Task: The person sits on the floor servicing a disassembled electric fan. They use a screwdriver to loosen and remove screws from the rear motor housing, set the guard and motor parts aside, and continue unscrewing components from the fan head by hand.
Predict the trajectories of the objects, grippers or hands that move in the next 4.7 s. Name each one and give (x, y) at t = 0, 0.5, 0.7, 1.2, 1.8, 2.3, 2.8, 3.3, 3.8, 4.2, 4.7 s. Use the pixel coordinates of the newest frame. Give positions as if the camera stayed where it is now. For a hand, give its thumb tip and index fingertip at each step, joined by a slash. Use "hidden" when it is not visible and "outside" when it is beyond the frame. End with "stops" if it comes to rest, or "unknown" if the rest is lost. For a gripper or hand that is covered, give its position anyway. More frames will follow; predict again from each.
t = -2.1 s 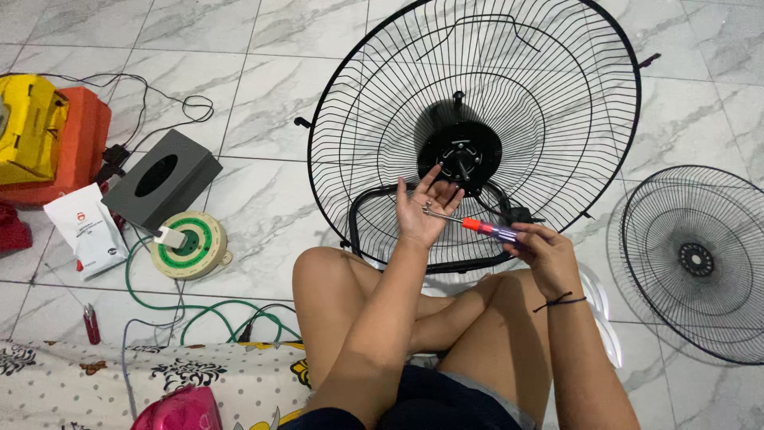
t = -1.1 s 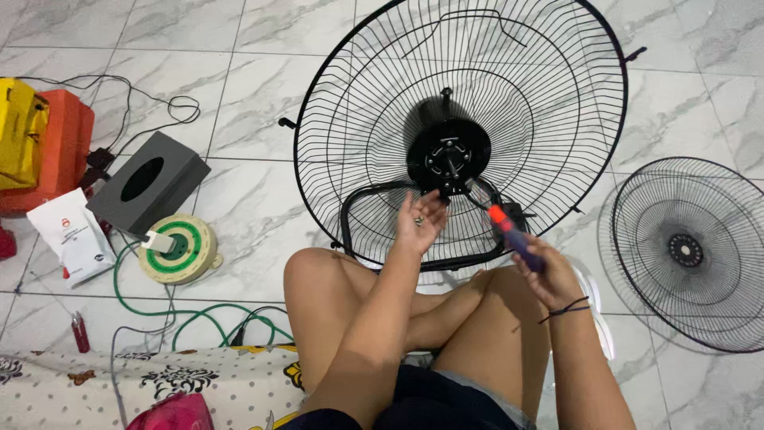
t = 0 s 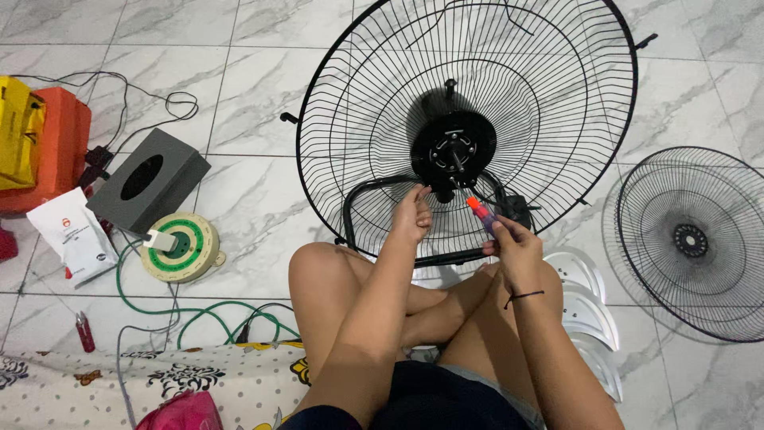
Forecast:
purple and orange screwdriver: (481, 211) (467, 206) (469, 205) (473, 209) (473, 200) (469, 198) (477, 206) stops
left hand: (421, 182)/(433, 186) (423, 184)/(434, 187) (421, 186)/(434, 188) (418, 182)/(429, 185) (413, 180)/(424, 183) (460, 193)/(463, 203) (467, 191)/(469, 201) stops
right hand: (497, 223)/(495, 217) (466, 222)/(478, 228) (468, 223)/(480, 221) (482, 218)/(476, 211) (474, 218)/(477, 198) (477, 221)/(476, 197) (483, 220)/(497, 207) (481, 231)/(479, 203) (477, 222)/(479, 205) (479, 229)/(483, 203) (479, 225)/(487, 203)

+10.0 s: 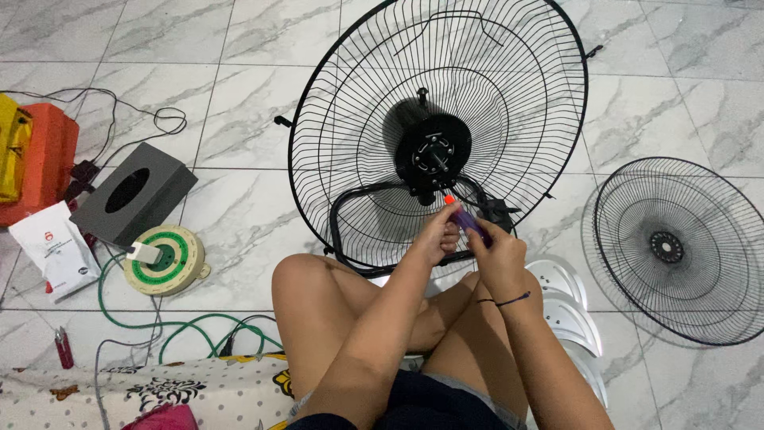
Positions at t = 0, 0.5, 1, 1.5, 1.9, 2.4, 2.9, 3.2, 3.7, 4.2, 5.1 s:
purple and orange screwdriver: (460, 214) (459, 214) (459, 212) (460, 210) (460, 206) (465, 206) (519, 240) (558, 262) (560, 261) (585, 273) (634, 344)
large black wire fan guard with clips: (438, 127) (438, 127) (438, 127) (438, 127) (438, 127) (438, 127) (446, 115) (443, 131) (438, 141) (461, 138) outside
left hand: (456, 203)/(453, 216) (453, 202)/(449, 218) (453, 202)/(455, 212) (457, 194)/(449, 209) (412, 210)/(422, 216) (405, 196)/(387, 193) (409, 170)/(400, 152) (407, 172)/(399, 155) (401, 167)/(390, 153) (426, 134)/(415, 118) (560, 207)/(565, 214)
right hand: (469, 230)/(476, 220) (468, 235)/(476, 221) (467, 231)/(477, 218) (471, 231)/(480, 216) (477, 230)/(487, 217) (486, 226)/(494, 215) (561, 222)/(550, 221) (547, 209)/(563, 207) (546, 224)/(541, 214) (584, 234)/(577, 219) (693, 329)/(696, 327)

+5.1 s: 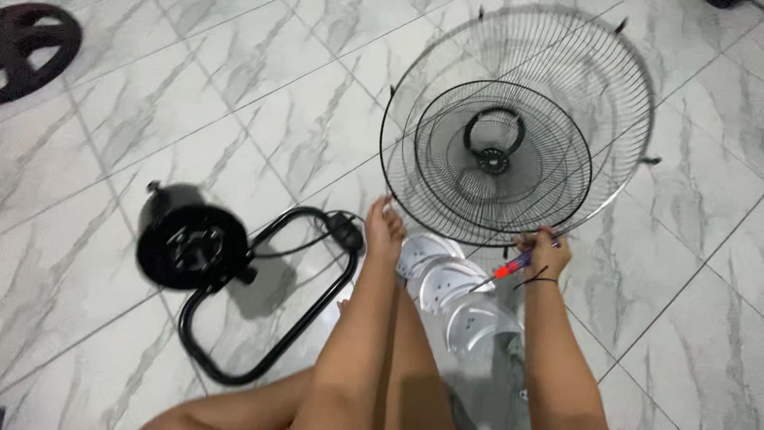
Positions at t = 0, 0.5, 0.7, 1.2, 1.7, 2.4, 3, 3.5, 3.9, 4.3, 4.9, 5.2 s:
purple and orange screwdriver: (512, 265) (484, 246) (469, 243) (464, 249) (434, 247) (392, 251) (358, 255) (383, 251) (340, 263) (375, 242) (437, 283) (413, 268)
large black wire fan guard with clips: (516, 127) (505, 154) (500, 157) (505, 156) (505, 158) (499, 158) stops
small silver screws: hidden (384, 239) (391, 241) (387, 251) (295, 323) (299, 342) (283, 321) (301, 299) (308, 284) (339, 270) (360, 247) (368, 238)
left hand: (381, 195)/(391, 197) (372, 219)/(396, 216) (379, 224)/(403, 219) (378, 235)/(402, 231) (279, 308)/(299, 288) (290, 325)/(310, 307) (277, 311)/(293, 294) (288, 293)/(313, 273) (297, 278)/(317, 257) (326, 255)/(347, 240) (373, 249)/(378, 252) (386, 233)/(390, 227)
right hand: (541, 225)/(542, 221) (515, 218)/(514, 218) (502, 218)/(502, 217) (499, 220)/(493, 223) (451, 197)/(452, 197) (364, 281)/(346, 268) (349, 263)/(336, 247) (349, 277)/(352, 278) (327, 268)/(327, 263) (359, 245)/(356, 238) (399, 253)/(402, 253) (385, 234)/(388, 233)

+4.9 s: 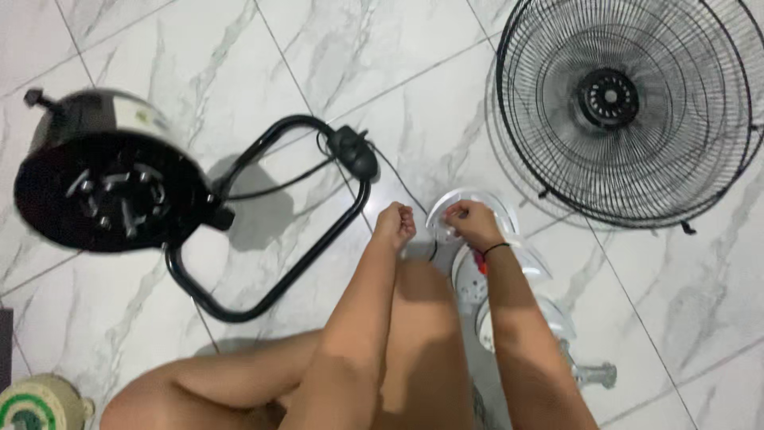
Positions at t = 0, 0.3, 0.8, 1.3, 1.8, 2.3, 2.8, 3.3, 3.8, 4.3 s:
purple and orange screwdriver: (480, 259) (454, 234) (434, 213) (430, 207) (433, 209) (422, 201) (407, 242) (386, 256) (343, 277) (254, 321)
black fan motor on tube stand: (137, 193) (137, 193) (137, 193) (137, 193) (137, 193) (137, 193) (172, 178) (190, 200) (149, 249) (149, 249)
small silver screws: (392, 208) (405, 193) (423, 172) (433, 169) stops
left hand: (408, 197)/(413, 203) (426, 177)/(433, 170) (415, 156)/(432, 160) (418, 150)/(435, 158) (399, 150)/(417, 146) (338, 186)/(343, 178) (324, 267)/(310, 242) (311, 285)/(315, 274) (304, 273)/(299, 266) (268, 251)/(277, 250)
right hand: (440, 213)/(443, 212) (427, 184)/(430, 181) (426, 161)/(428, 154) (432, 160)/(430, 155) (437, 164)/(434, 158) (406, 154)/(404, 148) (342, 235)/(334, 224) (330, 254)/(332, 258) (300, 268)/(293, 262) (279, 288)/(267, 297)

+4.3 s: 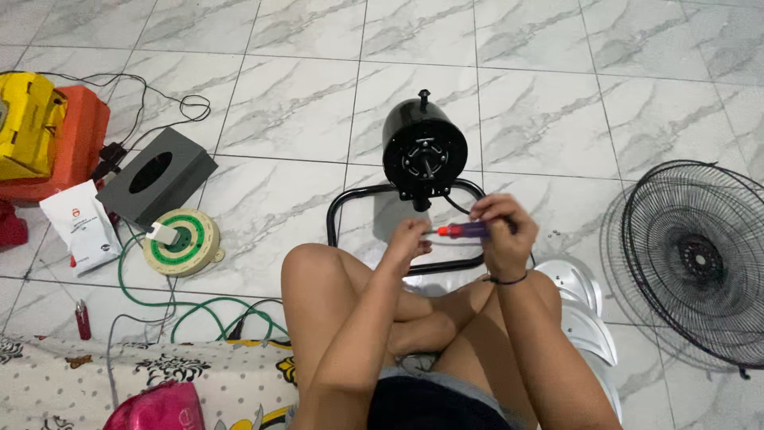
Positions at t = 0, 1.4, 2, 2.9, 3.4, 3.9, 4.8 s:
purple and orange screwdriver: (460, 231) (523, 180) (486, 196) (464, 196) (463, 196) (462, 195) (454, 191)
left hand: (427, 220)/(428, 223) (407, 186)/(419, 183) (377, 190)/(367, 185) (421, 166)/(407, 139) (422, 164)/(411, 137) stops
right hand: (491, 218)/(487, 217) (552, 192)/(551, 189) (497, 211)/(510, 201) (469, 210)/(481, 203) (468, 211)/(480, 202) (467, 210)/(479, 201) (448, 201)/(464, 188)

